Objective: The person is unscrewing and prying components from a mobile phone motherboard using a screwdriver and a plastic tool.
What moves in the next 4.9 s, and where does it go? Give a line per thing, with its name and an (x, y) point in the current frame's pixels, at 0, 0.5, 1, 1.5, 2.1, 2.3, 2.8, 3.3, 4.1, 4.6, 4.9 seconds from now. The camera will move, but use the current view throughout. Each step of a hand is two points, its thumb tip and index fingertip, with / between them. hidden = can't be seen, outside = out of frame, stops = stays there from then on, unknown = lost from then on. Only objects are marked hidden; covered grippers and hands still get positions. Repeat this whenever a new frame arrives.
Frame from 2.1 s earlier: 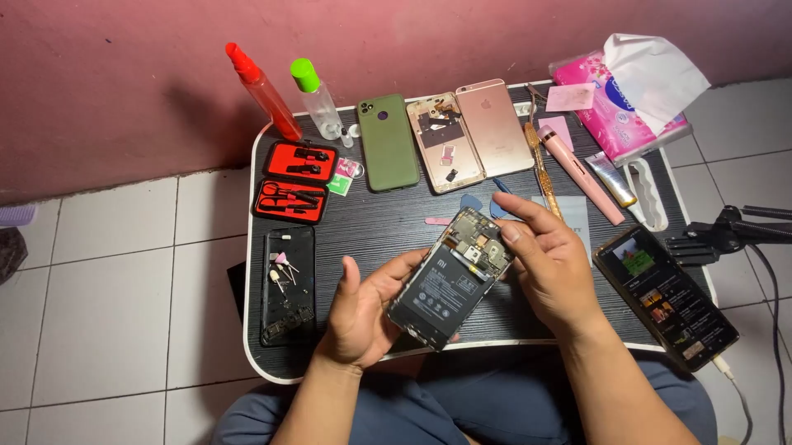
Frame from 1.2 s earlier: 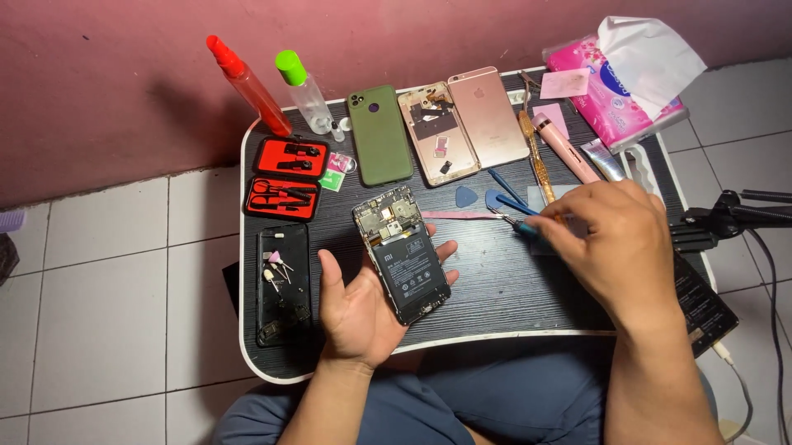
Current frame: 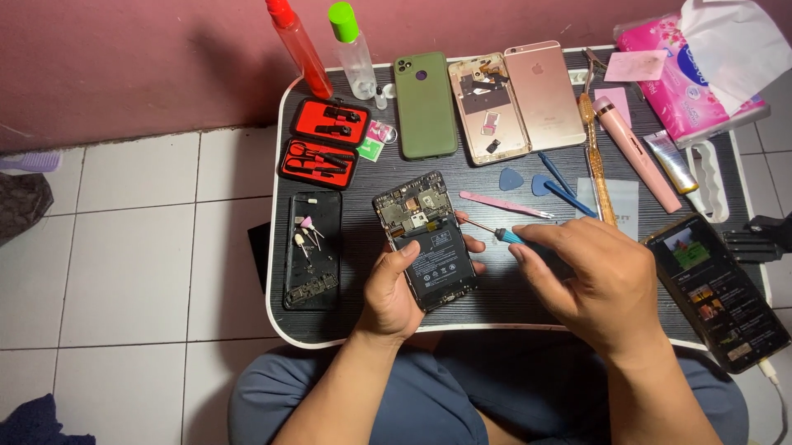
blue precision screwdriver: (520, 240) (519, 241) (546, 218) (511, 236) (509, 245) (514, 243) (515, 246) (509, 242) (504, 254) (511, 252) (511, 250)
left hand: (415, 251)/(443, 201) (416, 252)/(450, 207) (420, 253)/(440, 197) (419, 251)/(413, 183) (394, 222)/(431, 194) (401, 225)/(437, 197) (410, 248)/(434, 190) (406, 245)/(431, 187) (407, 229)/(427, 181) (405, 227)/(432, 190) (389, 228)/(432, 190)
right hand: (521, 248)/(523, 232) (514, 244)/(521, 231) (541, 237)/(550, 209) (513, 253)/(514, 230) (508, 251)/(510, 233) (513, 251)/(514, 235) (514, 254)/(515, 238) (509, 253)/(510, 232) (504, 262)/(506, 240) (509, 259)/(513, 238) (510, 257)/(513, 236)

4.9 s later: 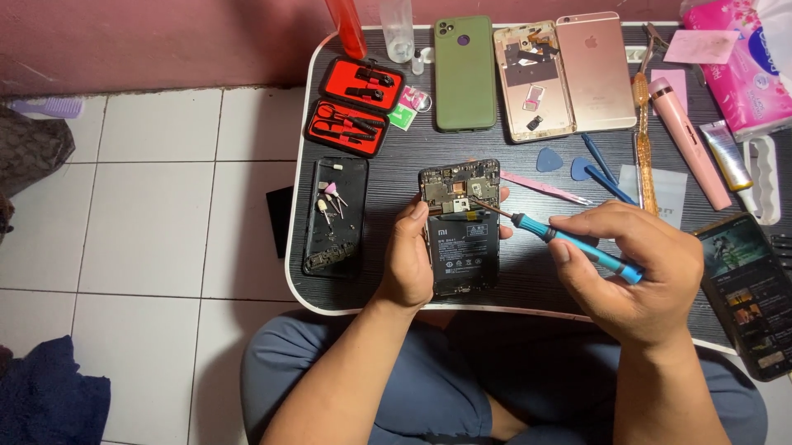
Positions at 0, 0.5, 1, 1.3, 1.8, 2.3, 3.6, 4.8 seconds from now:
blue precision screwdriver: (558, 239) (540, 239) (536, 238) (537, 238) (536, 238) (537, 222) (532, 185) (545, 188)
left hand: (424, 204)/(473, 166) (413, 200)/(456, 147) (412, 194)/(455, 146) (413, 194)/(456, 146) (414, 195)/(457, 146) (419, 197)/(462, 150) stops
right hand: (556, 246)/(563, 224) (533, 245)/(542, 230) (528, 245)/(538, 227) (529, 244)/(536, 227) (527, 247)/(537, 229) (523, 243)/(554, 220) (516, 217)/(586, 187) (553, 208)/(604, 181)

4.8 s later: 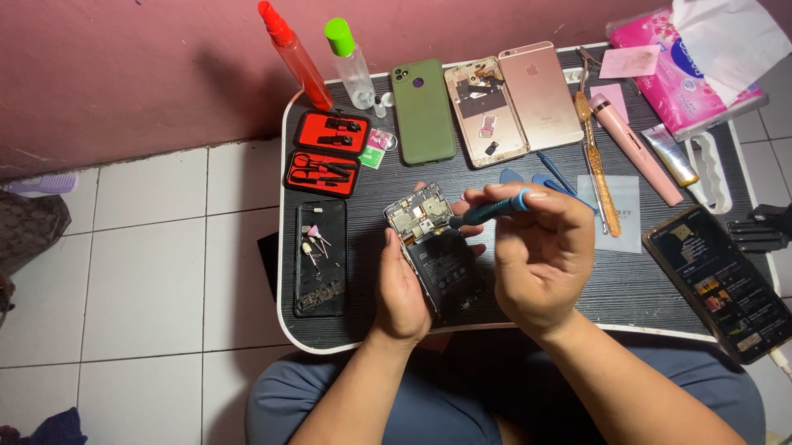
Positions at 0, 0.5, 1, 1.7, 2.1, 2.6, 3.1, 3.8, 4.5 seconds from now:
opened phone with exposed battery and motherboard: (433, 251) (434, 251) (435, 250) (435, 251) (435, 255) (435, 256) (434, 257) (418, 265) (418, 266)
blue precision screwdriver: (486, 211) (488, 211) (488, 209) (494, 205) (519, 181) (531, 161) (569, 143) (601, 153) (570, 120)
left hand: (389, 229)/(422, 184) (390, 228)/(425, 183) (390, 227)/(424, 182) (390, 227)/(427, 181) (389, 229)/(424, 183) (386, 230)/(422, 186) (385, 232)/(420, 186) (365, 236)/(411, 198) (365, 236)/(411, 204)
right hand: (499, 228)/(531, 200) (505, 228)/(536, 194) (491, 227)/(532, 195) (493, 223)/(546, 192) (530, 190)/(587, 153) (565, 156)/(580, 142) (610, 137)/(613, 140) (631, 158)/(625, 130) (558, 139)/(558, 125)

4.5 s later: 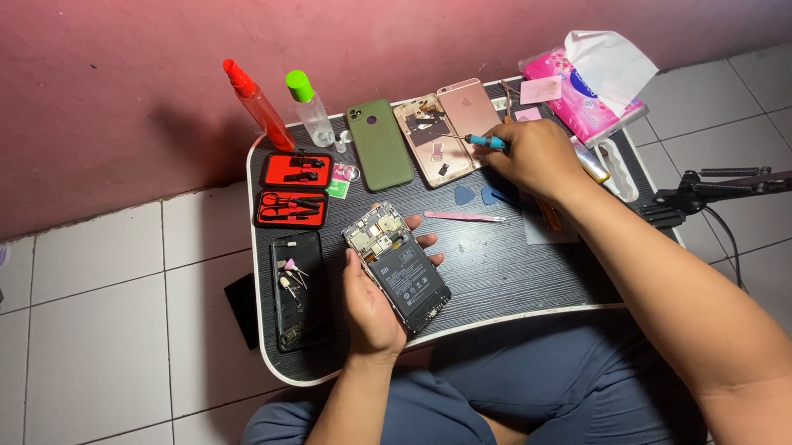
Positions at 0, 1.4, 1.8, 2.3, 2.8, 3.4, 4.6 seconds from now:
opened phone with exposed battery and motherboard: (397, 268) (391, 266) (392, 264) (401, 238) (406, 203) (417, 250) (421, 220)
blue precision screwdriver: (495, 143) (453, 156) (446, 140) (486, 140) (522, 188) (500, 211) (479, 190)
left hand: (348, 249)/(384, 216) (338, 250)/(377, 215) (339, 250)/(377, 215) (352, 218)/(385, 184) (346, 174)/(408, 162) (358, 215)/(409, 191) (431, 212)/(421, 181)
right hand: (489, 158)/(486, 148) (453, 173)/(450, 162) (445, 164)/(448, 148) (498, 145)/(486, 140) (543, 201)/(520, 182) (494, 224)/(493, 203) (462, 203)/(522, 181)

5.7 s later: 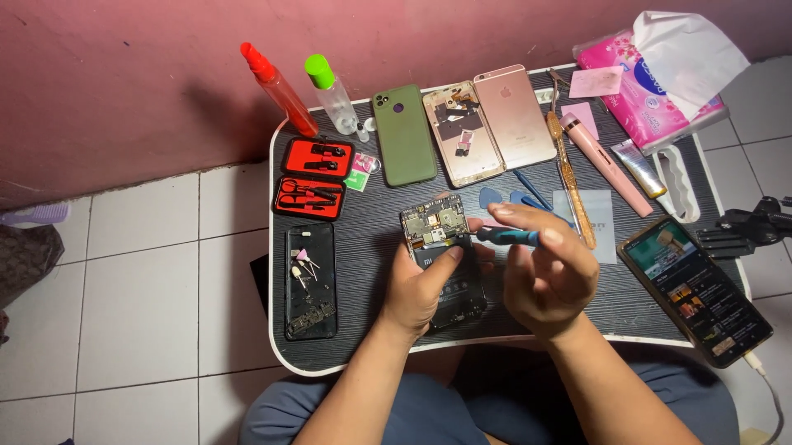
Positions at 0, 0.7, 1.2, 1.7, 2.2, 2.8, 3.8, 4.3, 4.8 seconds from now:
opened phone with exposed battery and motherboard: (443, 261) (444, 260) (445, 257) (446, 262) (445, 262) (445, 262) (446, 264) (441, 269) (461, 288)
blue precision screwdriver: (501, 236) (515, 230) (514, 227) (518, 229) (515, 231) (522, 230) (564, 185) (544, 184) (521, 199)
left hand: (463, 252)/(457, 213) (455, 239)/(460, 214) (464, 237)/(465, 208) (458, 242)/(462, 213) (460, 240)/(463, 211) (455, 242)/(457, 213) (455, 243)/(456, 218) (447, 247)/(451, 220) (472, 268)/(481, 248)
right hand: (511, 246)/(539, 234) (518, 242)/(561, 230) (512, 239)/(558, 226) (519, 241)/(562, 225) (519, 245)/(556, 227) (520, 244)/(575, 226) (581, 175)/(639, 153) (556, 171)/(591, 182) (525, 206)/(559, 227)

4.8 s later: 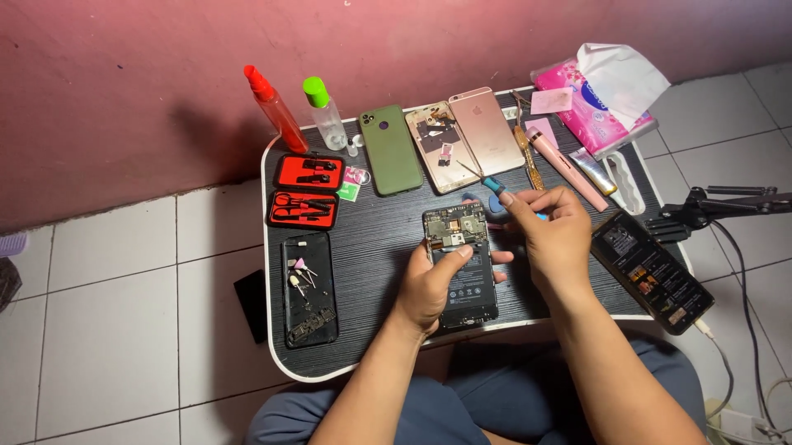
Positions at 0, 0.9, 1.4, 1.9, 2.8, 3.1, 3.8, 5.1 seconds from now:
opened phone with exposed battery and motherboard: (460, 266) (416, 252) (417, 249) (411, 246) (418, 248) (423, 255) stops
blue precision screwdriver: (501, 190) (503, 173) (485, 167) (481, 162) (496, 224) (505, 237) (513, 240) (456, 263)
left hand: (469, 246)/(473, 232) (377, 216)/(426, 202) (372, 212)/(419, 199) (364, 210)/(410, 196) (372, 221)/(414, 201) (379, 227)/(426, 197) (392, 231)/(431, 191) (390, 228)/(426, 187)
right hand: (505, 196)/(533, 212) (514, 177)/(522, 166) (492, 178)/(478, 166) (486, 174)/(479, 161) (507, 234)/(494, 219) (506, 241)/(500, 229) (509, 249)/(519, 227) (461, 271)/(468, 259)

